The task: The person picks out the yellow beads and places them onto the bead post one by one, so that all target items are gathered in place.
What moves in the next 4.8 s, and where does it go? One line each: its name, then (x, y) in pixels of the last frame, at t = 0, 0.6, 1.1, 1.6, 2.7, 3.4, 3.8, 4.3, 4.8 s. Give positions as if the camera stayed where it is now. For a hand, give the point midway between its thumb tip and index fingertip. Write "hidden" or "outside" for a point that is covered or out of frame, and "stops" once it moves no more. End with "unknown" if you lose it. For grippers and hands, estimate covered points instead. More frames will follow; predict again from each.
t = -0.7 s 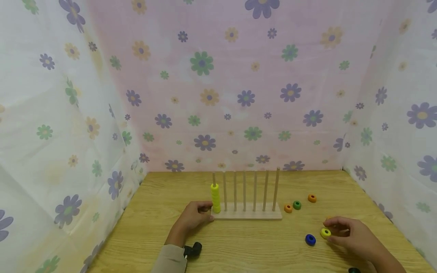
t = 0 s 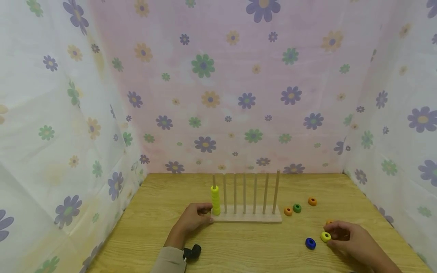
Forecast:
yellow bead: (326, 237) (326, 237) (325, 236) (326, 236) (313, 219) (299, 208) (292, 200) (280, 194) (269, 187)
right hand: (330, 238) (330, 236) (330, 236) (329, 235) (317, 219) (303, 207) (296, 202) (285, 195) (273, 190)

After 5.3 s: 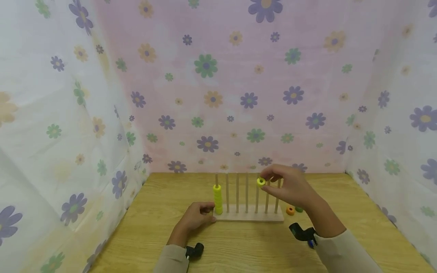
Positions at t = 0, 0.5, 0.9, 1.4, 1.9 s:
yellow bead: (261, 182) (251, 178) (245, 176) (236, 171) (225, 170)
right hand: (265, 184) (256, 181) (248, 178) (239, 173) (229, 173)

